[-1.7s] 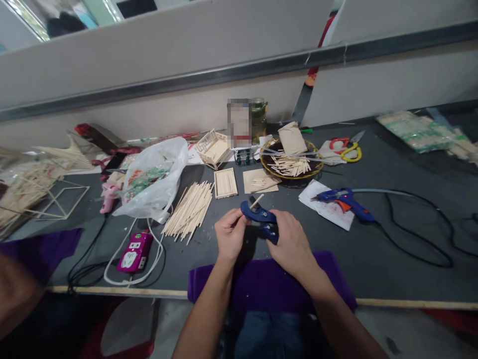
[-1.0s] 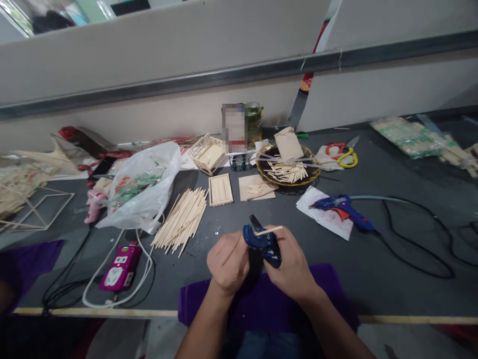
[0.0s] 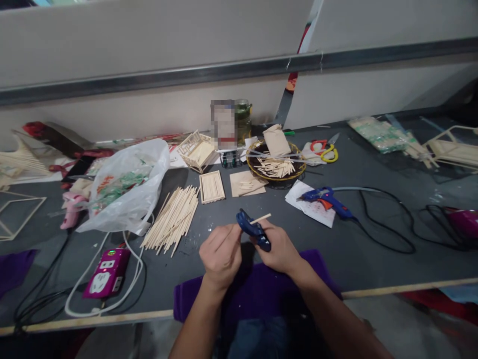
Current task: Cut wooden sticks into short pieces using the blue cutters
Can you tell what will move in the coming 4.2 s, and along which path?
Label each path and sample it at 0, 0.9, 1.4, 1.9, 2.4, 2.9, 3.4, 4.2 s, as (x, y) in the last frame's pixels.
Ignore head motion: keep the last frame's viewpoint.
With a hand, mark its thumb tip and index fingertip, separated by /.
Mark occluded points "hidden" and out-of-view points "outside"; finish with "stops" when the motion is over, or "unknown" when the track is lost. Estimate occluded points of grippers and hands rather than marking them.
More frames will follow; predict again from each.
blue cutters: (254, 231) (241, 213) (240, 208) (260, 204) (258, 204) (235, 216) stops
thin wooden stick: (249, 222) (225, 212) (224, 207) (227, 206) (232, 189) (217, 218) stops
left hand: (236, 235)/(247, 225) (228, 212)/(233, 210) (224, 211)/(227, 208) (226, 207)/(228, 207) (234, 189)/(239, 186) (224, 213)/(229, 213) (221, 215)/(226, 214) (222, 215)/(224, 218)
right hand: (256, 240)/(251, 236) (246, 225)/(244, 225) (244, 221)/(244, 221) (253, 215)/(256, 216) (253, 214)/(253, 215) (239, 225)/(245, 220) (243, 224)/(245, 221) (244, 224)/(246, 220)

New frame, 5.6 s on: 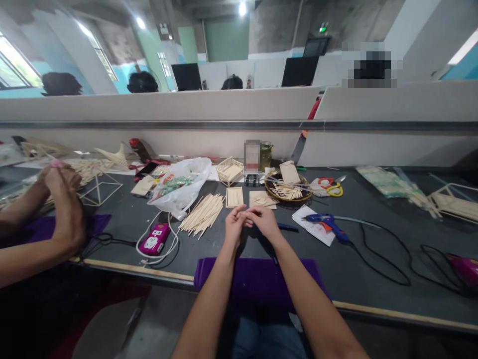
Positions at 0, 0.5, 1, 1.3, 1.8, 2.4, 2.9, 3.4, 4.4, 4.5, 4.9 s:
short wooden stick piece: hidden hidden hidden hidden hidden hidden hidden hidden (256, 200) (249, 201) (245, 204)
left hand: (248, 212)/(246, 206) (208, 207)/(207, 210) (210, 206)/(210, 210) (236, 197)/(236, 200) (254, 202)/(252, 205) (241, 198)/(239, 199) (242, 200)/(240, 200) (244, 201)/(242, 201) stops
right hand: (247, 211)/(246, 213) (264, 194)/(263, 196) (268, 192)/(263, 190) (263, 197)/(258, 196) (253, 196)/(251, 197) (289, 185)/(291, 180) (260, 200)/(256, 200) (263, 196)/(259, 197) (256, 199)/(256, 203) (250, 199)/(251, 204) (248, 202)/(247, 202)

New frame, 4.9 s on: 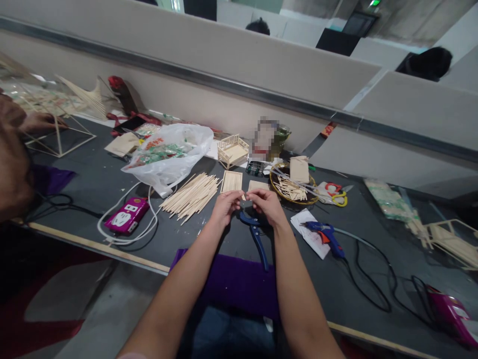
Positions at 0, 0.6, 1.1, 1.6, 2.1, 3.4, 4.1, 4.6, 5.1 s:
short wooden stick piece: (244, 196) (248, 198) (251, 195) (254, 195) (250, 189) (255, 198) (254, 195) (246, 193) (256, 200)
left hand: (246, 193)/(244, 194) (251, 197)/(248, 197) (252, 197)/(254, 197) (255, 196)/(252, 195) (248, 191)/(247, 192) (256, 197)/(255, 199) (253, 196)/(250, 194) (246, 191)/(245, 192) (255, 201)/(253, 204)
right hand: (248, 196)/(246, 195) (246, 203)/(243, 191) (251, 196)/(251, 194) (257, 189)/(258, 190) (257, 188)/(254, 184) (258, 190)/(257, 190) (260, 186)/(259, 188) (249, 194)/(244, 195) (263, 185)/(262, 192)

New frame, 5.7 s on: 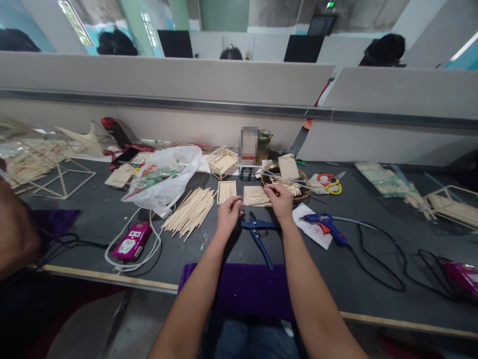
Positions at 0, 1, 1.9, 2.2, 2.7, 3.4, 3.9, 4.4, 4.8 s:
left hand: (242, 201)/(242, 199) (230, 197)/(230, 196) (249, 202)/(251, 204) stops
right hand: (264, 189)/(262, 189) (261, 199)/(256, 195) (259, 205)/(257, 204) (259, 205)/(257, 205) (260, 205)/(257, 205) (265, 200)/(260, 200) stops

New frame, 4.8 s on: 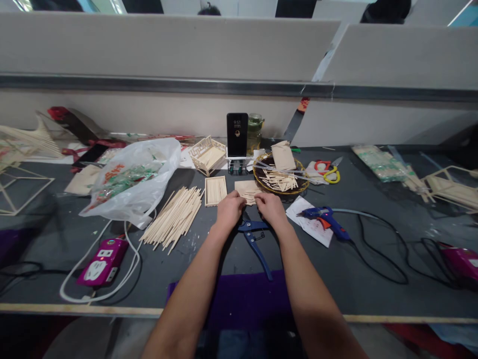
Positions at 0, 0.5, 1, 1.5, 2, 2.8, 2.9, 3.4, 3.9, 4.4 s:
left hand: (243, 203)/(246, 206) (243, 203)/(246, 205) (243, 203)/(246, 205) (242, 202)/(245, 205) (242, 199)/(243, 203) (218, 197)/(221, 194) (223, 203)/(228, 200) (234, 211)/(247, 206) (235, 212)/(247, 209) (200, 207)/(201, 206)

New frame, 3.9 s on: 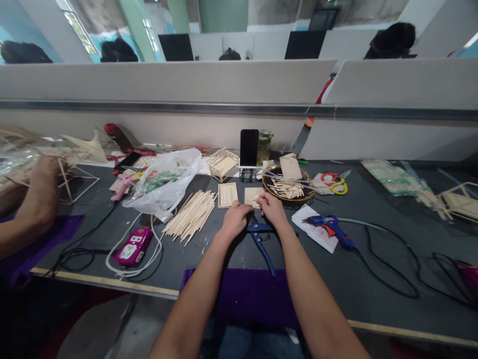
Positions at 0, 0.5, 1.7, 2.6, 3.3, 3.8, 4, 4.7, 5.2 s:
thin wooden stick: hidden hidden (219, 207) (245, 218) stops
left hand: (245, 213)/(256, 212) (215, 206)/(215, 206) (225, 204)/(224, 203) (250, 216)/(248, 214) stops
right hand: (259, 199)/(257, 202) (260, 201)/(258, 204) (256, 202)/(257, 203) (250, 201)/(253, 207) stops

